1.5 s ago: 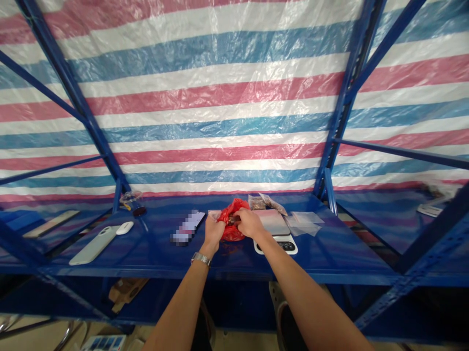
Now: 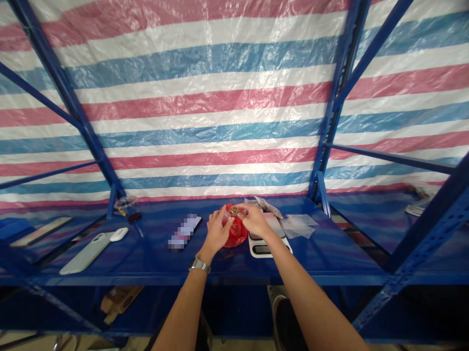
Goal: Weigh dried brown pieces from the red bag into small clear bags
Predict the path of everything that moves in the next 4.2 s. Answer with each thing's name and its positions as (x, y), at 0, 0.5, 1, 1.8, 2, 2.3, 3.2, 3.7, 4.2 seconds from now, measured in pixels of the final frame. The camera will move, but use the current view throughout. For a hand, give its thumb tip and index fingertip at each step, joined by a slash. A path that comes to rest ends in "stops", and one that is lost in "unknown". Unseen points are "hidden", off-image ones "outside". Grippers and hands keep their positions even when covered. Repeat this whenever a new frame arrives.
small clear zip bag: (223, 214) (227, 217) (226, 215) (223, 218) (224, 217) (225, 217) hidden hidden (233, 216)
red plastic bag of dried brown pieces: (234, 229) (234, 229) (234, 229) (234, 229) (234, 229) (234, 229) (225, 224) stops
left hand: (232, 218)/(228, 206) (233, 222)/(232, 205) (232, 220)/(229, 209) (226, 212)/(233, 210) (230, 213)/(234, 207) (227, 209)/(234, 207) (208, 227)/(215, 223) (216, 235)/(218, 224) (216, 226)/(215, 213)
right hand: (239, 214)/(232, 209) (236, 218)/(226, 210) (235, 215)/(224, 204) (231, 211)/(218, 205) (233, 211)/(218, 205) (229, 213)/(218, 204) (245, 216)/(235, 207) (238, 220)/(237, 216) (235, 210)/(234, 206)

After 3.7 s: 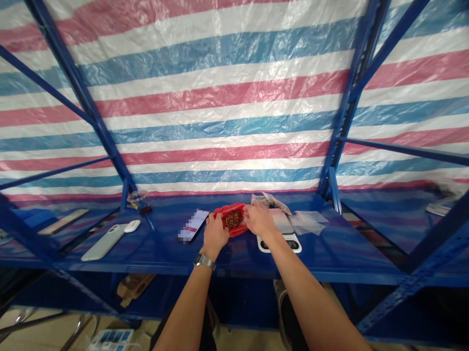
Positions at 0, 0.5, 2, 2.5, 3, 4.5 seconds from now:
small clear zip bag: hidden (241, 211) (214, 215) (214, 214) (224, 214) (217, 221)
small metal scoop: hidden hidden (234, 223) (235, 219) (233, 209) (235, 222)
left hand: (223, 229)/(226, 218) (224, 220)/(223, 207) (224, 211)/(224, 218) (223, 210)/(222, 218) (227, 219)/(226, 212) (231, 225)/(228, 227)
right hand: (246, 215)/(245, 211) (243, 205)/(242, 200) (237, 226)/(233, 221) (239, 224)/(231, 219) (238, 212)/(231, 206) (239, 229)/(232, 226)

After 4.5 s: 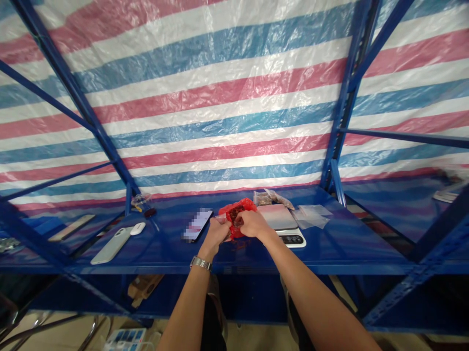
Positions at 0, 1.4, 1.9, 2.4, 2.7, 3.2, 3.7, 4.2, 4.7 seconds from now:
small clear zip bag: (221, 220) (228, 218) (222, 215) (217, 210) (226, 209) (231, 208) (253, 211) (272, 215) (272, 215)
small metal scoop: (239, 220) (231, 212) (240, 211) (241, 214) (241, 217) stops
left hand: (235, 224)/(232, 225) (235, 221)/(232, 217) (231, 216)/(227, 215) (225, 209)/(221, 203) (234, 210)/(223, 196) (226, 202)/(231, 202) (235, 211)/(241, 210) (236, 210)/(242, 210) (239, 209)/(245, 209)
right hand: (243, 227)/(236, 224) (236, 216)/(225, 215) (244, 213)/(238, 208) (225, 212)/(222, 209) (231, 206)/(231, 204) (236, 202)/(237, 195) unknown

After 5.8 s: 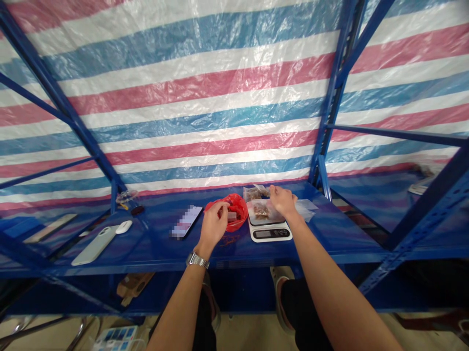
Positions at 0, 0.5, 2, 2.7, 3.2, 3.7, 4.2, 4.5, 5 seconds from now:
small clear zip bag: (261, 210) (257, 208) (227, 205) (226, 205) (231, 201) (229, 202) (229, 206) (228, 205) (227, 200)
left hand: (225, 207)/(231, 206) (222, 202)/(227, 203) (223, 210)/(223, 198) (225, 207)/(226, 200) (226, 202)/(223, 192) (224, 197)/(225, 196) (225, 199)/(225, 198) (223, 198)/(223, 197) (223, 196)/(223, 196)
right hand: (272, 186)/(269, 193) (252, 202)/(262, 197) (234, 206)/(227, 203) (235, 203)/(226, 195) (237, 203)/(233, 199) (230, 206)/(231, 203) (233, 198)/(232, 195) (232, 197)/(230, 194) (230, 200)/(230, 192)

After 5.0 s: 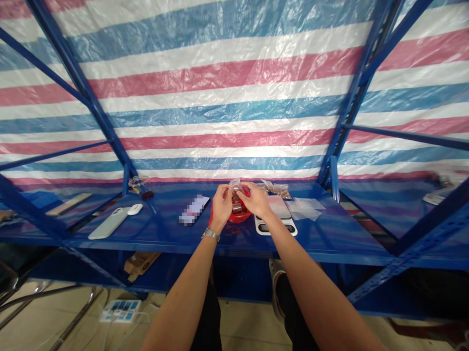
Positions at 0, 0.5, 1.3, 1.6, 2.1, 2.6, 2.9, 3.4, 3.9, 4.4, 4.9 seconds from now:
small clear zip bag: (235, 192) (270, 199) (273, 204) (273, 204) (272, 201) (249, 191) (242, 198) (238, 201) (242, 199) (241, 200) (276, 181)
left hand: (231, 188)/(232, 188) (232, 188)/(234, 188) (229, 188)/(233, 192) (228, 190)/(232, 194) (233, 190)/(237, 194) (248, 191)/(248, 194) (238, 193)/(238, 196) (234, 192)/(234, 192) (239, 190)/(238, 192) (239, 192)/(240, 194) (235, 188)/(235, 184)
right hand: (238, 192)/(238, 185) (274, 196)/(270, 200) (281, 185)/(274, 181) (274, 190)/(272, 186) (268, 206)/(270, 200) (249, 196)/(252, 195) (245, 192)/(247, 195) (243, 191)/(241, 196) (243, 190)/(243, 193) (239, 191)/(238, 193) (270, 177)/(268, 180)

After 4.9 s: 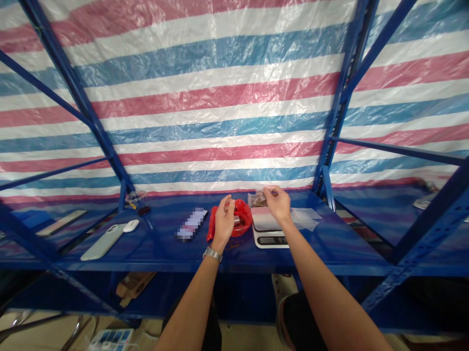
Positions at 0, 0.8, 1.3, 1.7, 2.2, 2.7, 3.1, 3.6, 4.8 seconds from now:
small clear zip bag: (272, 193) (291, 200) stops
small clear zip bag: hidden (299, 216) (253, 199) (244, 201) (236, 207) (236, 210) (209, 206) (219, 217) (215, 215)
left hand: (233, 201)/(232, 197) (231, 203)/(235, 202) (256, 213)/(249, 195) (248, 212)/(241, 195) (242, 212)/(238, 200) (240, 213)/(239, 201) (216, 201)/(214, 203) (224, 222)/(219, 221) (221, 221)/(218, 217)
right hand: (266, 189)/(265, 191) (298, 211)/(296, 205) (252, 204)/(247, 195) (244, 205)/(240, 197) (244, 204)/(241, 199) (241, 205)/(238, 205) (236, 217)/(231, 218) (239, 223)/(235, 218) (221, 241)/(223, 239)

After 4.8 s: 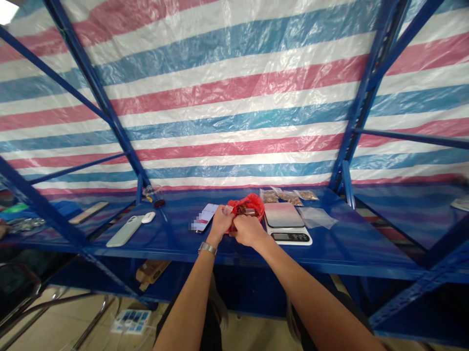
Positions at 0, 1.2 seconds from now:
right hand: (234, 234)/(235, 232) (250, 205)/(245, 207)

